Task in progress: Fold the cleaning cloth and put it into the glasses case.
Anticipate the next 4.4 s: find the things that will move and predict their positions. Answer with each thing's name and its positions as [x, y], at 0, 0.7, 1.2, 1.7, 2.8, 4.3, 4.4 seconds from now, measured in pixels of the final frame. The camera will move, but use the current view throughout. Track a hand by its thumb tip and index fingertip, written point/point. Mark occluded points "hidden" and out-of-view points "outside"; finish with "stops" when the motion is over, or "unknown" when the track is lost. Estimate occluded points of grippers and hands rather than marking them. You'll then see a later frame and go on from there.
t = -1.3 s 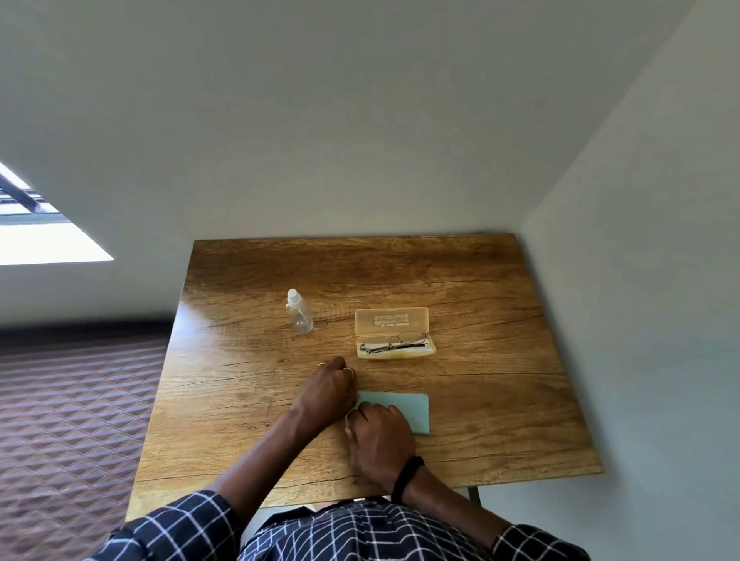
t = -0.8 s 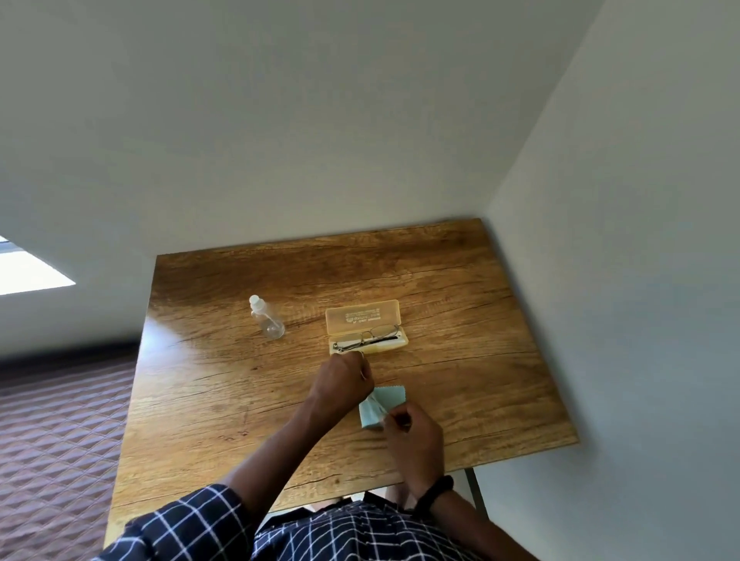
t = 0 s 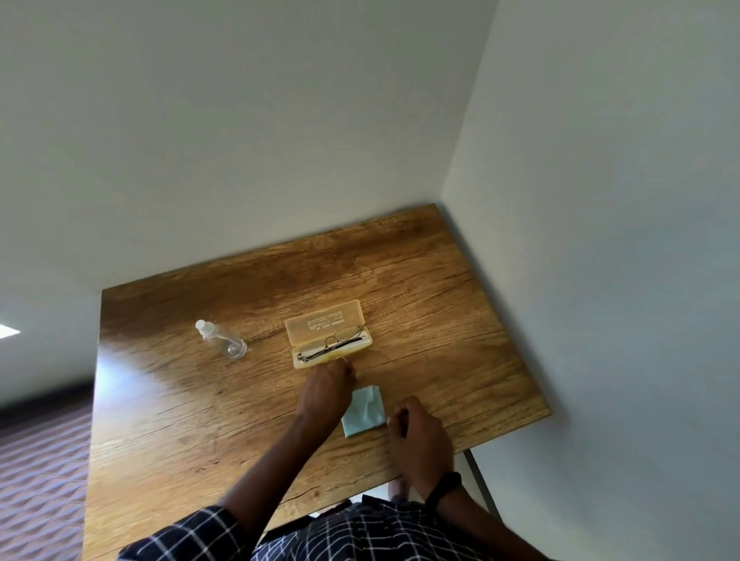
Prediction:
left hand: [353, 368]/[350, 374] [345, 446]/[344, 430] [347, 437]/[346, 430] [341, 412]/[340, 413] [347, 423]/[345, 411] [350, 404]/[347, 391] [349, 402]/[347, 397]
right hand: [391, 415]/[394, 419] [390, 426]/[377, 417] [388, 422]/[382, 418] [382, 409]/[378, 411] [381, 411]/[376, 403] [372, 398]/[374, 399] [370, 403]/[372, 402]

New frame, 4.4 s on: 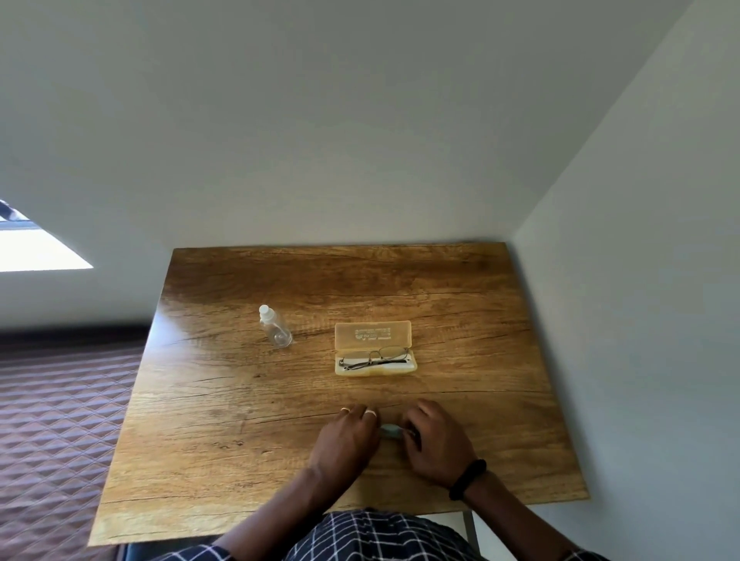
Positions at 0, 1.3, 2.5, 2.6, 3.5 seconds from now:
light blue cleaning cloth: [392, 431] [377, 367] [379, 366] [379, 366] hidden
translucent yellow glasses case: [375, 348] [375, 348] [375, 355] [374, 355] [374, 363]
left hand: [382, 424]/[379, 417] [358, 368]/[337, 352] [361, 383]/[335, 324] [360, 383]/[336, 326] [349, 386]/[343, 361]
right hand: [402, 430]/[404, 430] [391, 359]/[389, 357] [400, 394]/[409, 322] [398, 391]/[403, 323] [404, 386]/[402, 365]

